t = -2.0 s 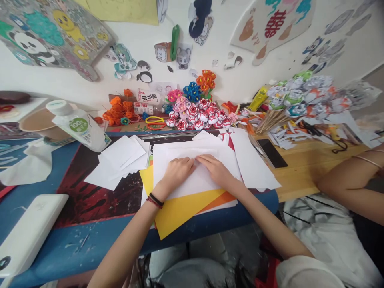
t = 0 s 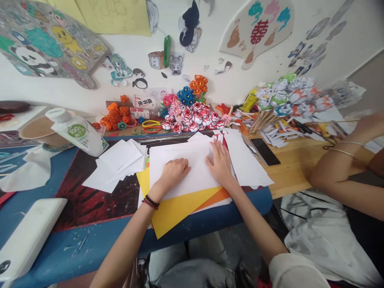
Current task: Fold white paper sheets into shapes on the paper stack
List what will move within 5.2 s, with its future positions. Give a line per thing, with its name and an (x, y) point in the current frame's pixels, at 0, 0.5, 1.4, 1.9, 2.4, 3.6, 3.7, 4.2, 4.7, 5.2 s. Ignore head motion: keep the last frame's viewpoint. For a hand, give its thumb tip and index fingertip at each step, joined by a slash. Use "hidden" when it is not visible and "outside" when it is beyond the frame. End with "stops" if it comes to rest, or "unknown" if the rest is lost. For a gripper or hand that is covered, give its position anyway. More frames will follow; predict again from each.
creased white square paper sheet: (191, 164) (187, 159) (185, 168) (179, 166) (186, 178) (178, 159) (180, 160) (176, 176) (181, 184) (191, 164)
left hand: (189, 167)/(186, 169) (186, 154)/(185, 150) (180, 156)/(181, 160) (164, 151)/(165, 152) (184, 159)/(184, 162) (158, 149)/(160, 153) (163, 149)/(164, 153) (183, 155)/(184, 157) (183, 157)/(185, 162) (180, 161)/(181, 165)
right hand: (208, 157)/(209, 143) (190, 150)/(188, 148) (192, 155)/(193, 155) (193, 153)/(192, 154) (189, 161)/(187, 164) (196, 148)/(194, 147) (195, 148)/(199, 152) (188, 154)/(187, 158) (191, 152)/(190, 158) (206, 141)/(206, 144)

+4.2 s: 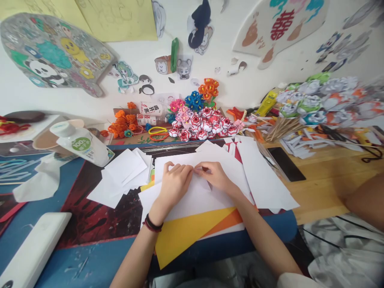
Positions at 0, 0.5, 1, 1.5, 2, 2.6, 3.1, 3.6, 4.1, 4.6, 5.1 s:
creased white square paper sheet: (182, 195) (187, 206) (199, 181) (210, 160) (202, 153) (195, 180) (193, 192) (192, 195) (196, 205) (201, 208) (185, 199)
left hand: (190, 171)/(191, 172) (190, 174)/(192, 178) (187, 177)/(188, 182) (161, 170)/(162, 175) (182, 169)/(186, 167) (178, 166)/(182, 168) (183, 173)/(184, 178) (182, 174)/(181, 180) (185, 175)/(187, 181) (186, 176)/(189, 183) (171, 170)/(174, 176)
right hand: (195, 170)/(194, 173) (199, 168)/(198, 174) (216, 154)/(216, 157) (236, 146)/(235, 150) (227, 149)/(222, 149) (213, 155)/(210, 150) (198, 170)/(196, 169) (199, 179)/(192, 175) (196, 180)/(194, 181) (198, 185)/(198, 188) (200, 186)/(200, 189)

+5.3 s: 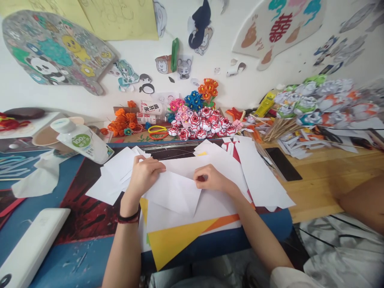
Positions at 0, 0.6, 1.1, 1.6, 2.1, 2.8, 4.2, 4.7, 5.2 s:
creased white square paper sheet: (173, 192) (168, 168) (188, 185) (187, 204) (189, 210) (199, 182) (188, 170) (195, 171) (184, 178)
left hand: (161, 165)/(163, 171) (148, 159)/(150, 160) (177, 173)/(177, 176) (187, 171)/(188, 175) (190, 177)/(192, 180) (182, 179)/(183, 183) (164, 165)/(163, 164) (186, 174)/(184, 160) (164, 168)/(161, 162)
right hand: (199, 184)/(199, 187) (209, 160)/(206, 162) (206, 160)/(204, 160) (198, 169)/(197, 167) (195, 168)/(195, 171) (218, 151)/(217, 153) (214, 159)/(211, 160) (209, 160)/(217, 166) (209, 174)/(206, 170)

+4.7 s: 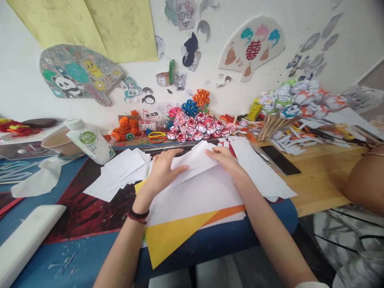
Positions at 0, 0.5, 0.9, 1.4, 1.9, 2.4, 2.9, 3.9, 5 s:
creased white square paper sheet: (192, 162) (181, 167) (180, 174) (185, 167) (184, 164) (186, 152) (186, 160) (187, 179) (184, 209)
left hand: (183, 164)/(181, 152) (162, 154)/(159, 152) (157, 151)/(154, 152) (197, 171)/(193, 148) (176, 158)/(168, 140) (168, 155)/(162, 140) (168, 156)/(164, 151) (169, 170)/(166, 176) (189, 176)/(191, 179)
right hand: (204, 151)/(213, 158) (205, 162)/(202, 161) (201, 160)/(198, 163) (201, 155)/(198, 158) (204, 152)/(200, 149) (210, 146)/(206, 143) (208, 148)/(211, 146) (200, 159)/(200, 159) (190, 171)/(193, 172)

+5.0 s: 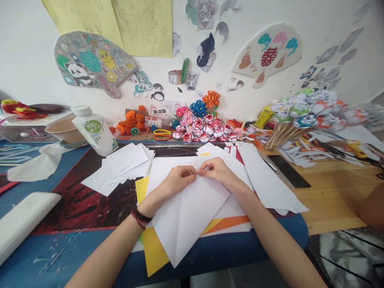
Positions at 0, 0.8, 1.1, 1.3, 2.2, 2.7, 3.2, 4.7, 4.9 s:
creased white square paper sheet: (187, 212) (200, 186) (202, 177) (201, 175) (200, 209) (196, 204) (165, 171) (189, 200) (192, 205)
left hand: (195, 177)/(196, 181) (176, 177)/(172, 180) (163, 171)/(160, 176) (164, 157)/(163, 162) (196, 178)/(193, 184) (187, 170)/(187, 177) (157, 151)/(158, 155) (190, 171)/(191, 175) (190, 174)/(192, 178)
right hand: (197, 172)/(199, 174) (212, 159)/(215, 159) (217, 155)/(220, 156) (215, 155)/(218, 156) (201, 184)/(197, 185) (203, 181)/(203, 184) (207, 171)/(208, 175) (201, 163)/(200, 159) (201, 164)/(202, 164)

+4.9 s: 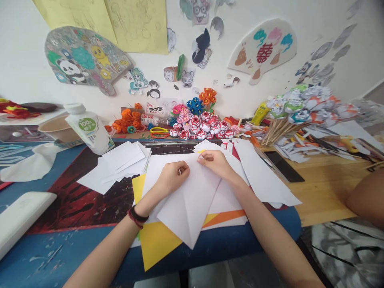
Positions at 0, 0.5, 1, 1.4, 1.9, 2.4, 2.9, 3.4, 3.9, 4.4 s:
creased white square paper sheet: (188, 201) (191, 211) (193, 197) (197, 181) (201, 172) (197, 161) (198, 164) (190, 153) (201, 154) (191, 157)
left hand: (187, 171)/(188, 174) (189, 170)/(190, 175) (188, 167)/(188, 172) (187, 169)/(186, 174) (182, 171)/(181, 176) (169, 162)/(170, 169) (175, 161)/(172, 166) (163, 153)/(162, 153) (187, 169)/(190, 158) (169, 153)/(168, 153)
right hand: (197, 160)/(199, 160) (192, 164)/(194, 165) (195, 154)/(197, 155) (207, 145)/(208, 146) (217, 141)/(218, 141) (221, 141)/(221, 142) (218, 140)/(217, 141) (212, 148)/(213, 151) (212, 144)/(213, 150) (217, 145)/(220, 143)

